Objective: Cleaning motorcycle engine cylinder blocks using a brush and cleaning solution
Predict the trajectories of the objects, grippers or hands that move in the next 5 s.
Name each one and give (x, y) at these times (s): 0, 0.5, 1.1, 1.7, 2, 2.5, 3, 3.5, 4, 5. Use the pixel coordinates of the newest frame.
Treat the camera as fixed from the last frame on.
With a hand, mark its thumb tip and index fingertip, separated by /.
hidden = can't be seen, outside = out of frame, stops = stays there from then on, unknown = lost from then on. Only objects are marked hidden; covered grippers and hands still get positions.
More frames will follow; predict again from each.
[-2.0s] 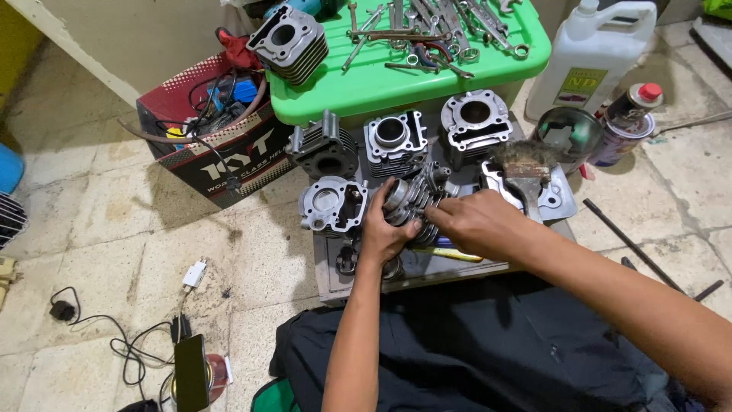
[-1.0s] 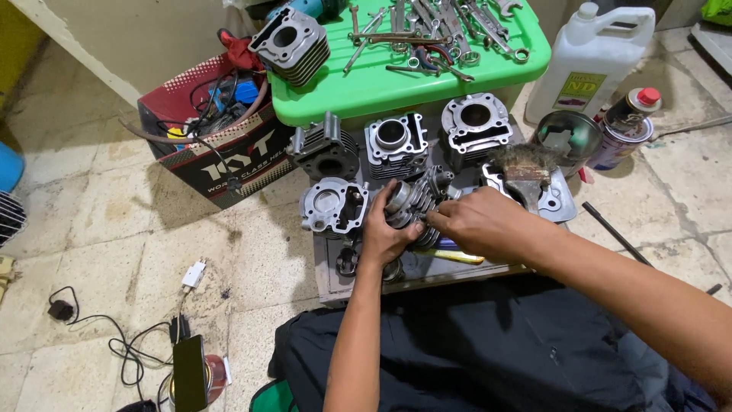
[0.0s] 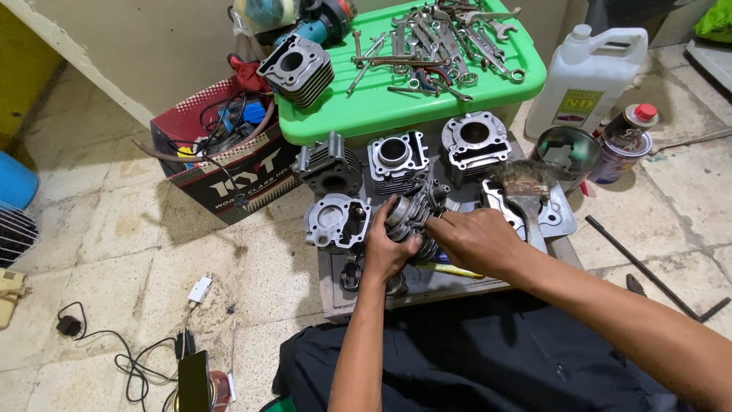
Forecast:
left hand: (423, 243)/(394, 197) (423, 243)/(394, 197) (424, 244)/(395, 197) (422, 242)/(394, 197) (422, 242)/(395, 196) (426, 243)/(399, 197) (423, 242)/(398, 196) (419, 227)/(394, 196) stops
right hand: (441, 231)/(437, 230) (449, 231)/(432, 226) (451, 232)/(438, 231) (439, 233)/(441, 233) (425, 228)/(420, 217) (433, 237)/(424, 229) (435, 236)/(426, 228) (480, 227)/(479, 207) (453, 217)/(449, 206) (461, 224)/(466, 221)

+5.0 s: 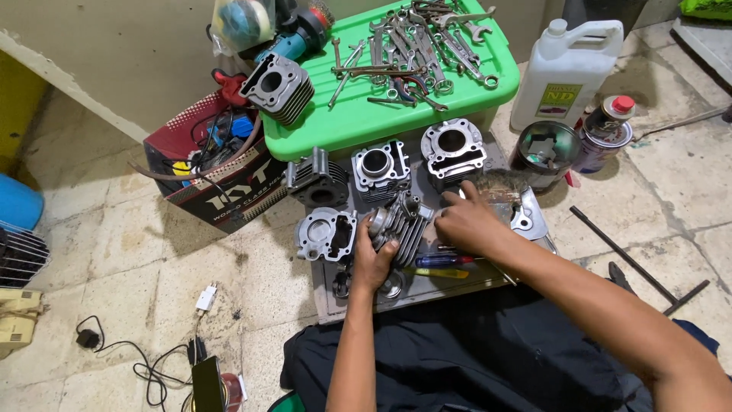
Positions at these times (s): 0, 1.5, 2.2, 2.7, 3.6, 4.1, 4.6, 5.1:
screwdriver with blue-purple handle: (446, 260) (435, 265) (468, 208) (450, 190) (445, 189) (444, 204) (443, 217) (436, 233)
right hand: (439, 235)/(444, 232) (452, 265)/(447, 255) (464, 231)/(472, 220) (444, 209)/(443, 196) (434, 205)/(434, 193) (438, 221)/(433, 204) (422, 227)/(424, 216) (411, 242)/(414, 236)

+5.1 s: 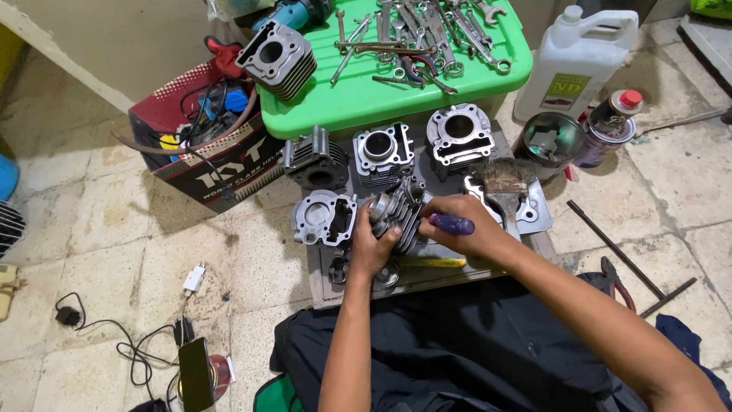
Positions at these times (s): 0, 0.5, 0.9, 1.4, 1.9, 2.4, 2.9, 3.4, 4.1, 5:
screwdriver with blue-purple handle: (445, 222) (443, 223) (449, 207) (457, 181) (456, 190) (453, 188) (454, 204) (444, 218) (443, 224) (445, 214)
right hand: (419, 230)/(421, 224) (420, 229)/(421, 222) (423, 220)/(428, 214) (425, 198)/(433, 201) (423, 205)/(430, 210) (423, 206)/(429, 207) (423, 218)/(428, 210) (411, 234)/(415, 230) (410, 236)/(414, 232) (408, 230)/(414, 230)

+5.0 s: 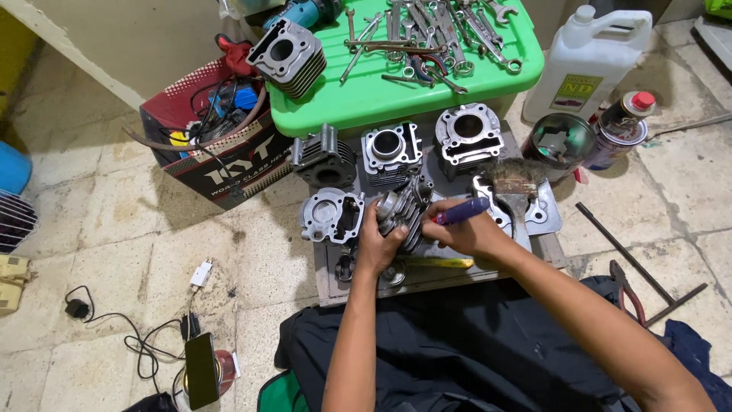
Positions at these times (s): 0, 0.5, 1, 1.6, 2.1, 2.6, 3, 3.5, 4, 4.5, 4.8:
screwdriver with blue-purple handle: (454, 214) (458, 221) (460, 207) (471, 190) (463, 208) (457, 215) (460, 205) (476, 211) (458, 228) (448, 235) (451, 224)
right hand: (416, 229)/(423, 229) (429, 222)/(432, 215) (432, 217)/(435, 212) (435, 204)/(438, 204) (433, 217)/(435, 211) (418, 227)/(423, 231) (416, 227)/(425, 229) (444, 217)/(451, 212) (424, 241)/(434, 233) (423, 245)/(430, 238) (423, 237)/(433, 231)

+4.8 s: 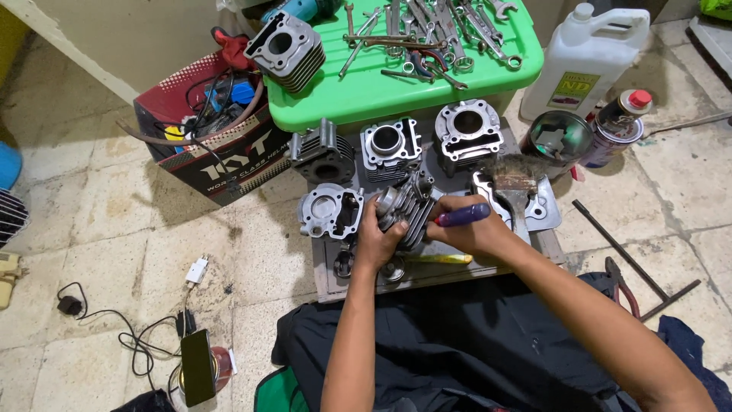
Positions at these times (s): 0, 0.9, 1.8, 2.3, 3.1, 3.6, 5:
screwdriver with blue-purple handle: (455, 217) (469, 237) (434, 248) stops
right hand: (423, 232)/(433, 227) (466, 250)/(460, 238) (449, 242)/(451, 243) (444, 242)/(440, 234) (441, 211)/(442, 200) (445, 213)/(444, 208) (448, 205)/(446, 201)

